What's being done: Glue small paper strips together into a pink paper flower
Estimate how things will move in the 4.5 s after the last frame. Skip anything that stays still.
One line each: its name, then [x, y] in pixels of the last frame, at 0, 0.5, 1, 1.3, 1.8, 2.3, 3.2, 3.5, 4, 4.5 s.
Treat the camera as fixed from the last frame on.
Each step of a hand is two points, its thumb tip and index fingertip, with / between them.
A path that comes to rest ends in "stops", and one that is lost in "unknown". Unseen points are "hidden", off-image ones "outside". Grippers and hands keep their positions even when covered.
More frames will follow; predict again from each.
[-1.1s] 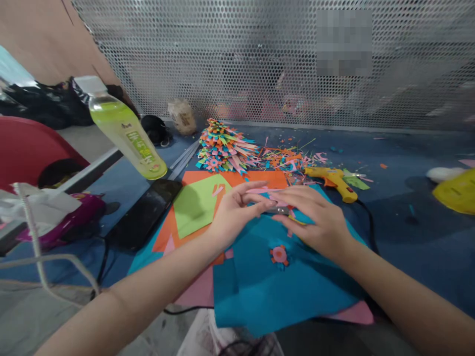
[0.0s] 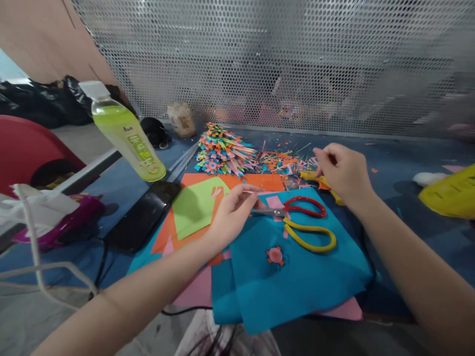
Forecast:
small pink paper flower: [275, 255] [275, 255] [275, 255] [275, 255] [276, 255] [273, 243] [280, 219] [271, 244] stops
left hand: [258, 192]/[262, 192] [256, 191]/[259, 190] [257, 196]/[259, 190] [255, 193]/[254, 183] [233, 228]/[244, 220] [261, 221]/[265, 208] [250, 206]/[255, 191] [224, 194]/[230, 184] [229, 209]/[232, 196] [225, 205]/[234, 189]

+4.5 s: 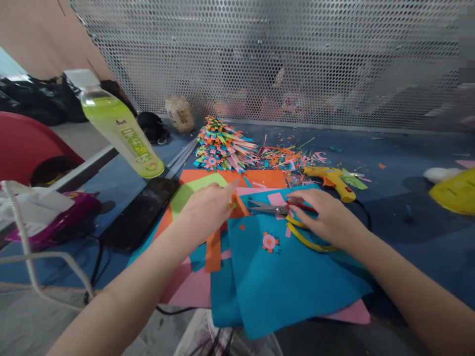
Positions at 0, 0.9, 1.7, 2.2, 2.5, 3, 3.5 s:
scissors with red and yellow handles: [287, 213] [294, 209] [328, 177] [349, 170] [340, 172] [310, 200] [305, 200]
thin orange paper strip: [240, 205] [240, 183] [291, 150] [310, 142] [292, 150] [271, 176] [267, 191]
left hand: [225, 203]/[234, 186] [244, 188]/[241, 179] [283, 153]/[282, 143] [297, 147]/[301, 136] [287, 153]/[287, 145] [268, 174]/[266, 172] [269, 187]/[264, 188]
right hand: [292, 208]/[286, 201] [321, 216]/[313, 210] [311, 186]/[323, 194] [318, 177]/[335, 188] [323, 179]/[338, 187] [316, 199]/[325, 194] [323, 181]/[338, 182]

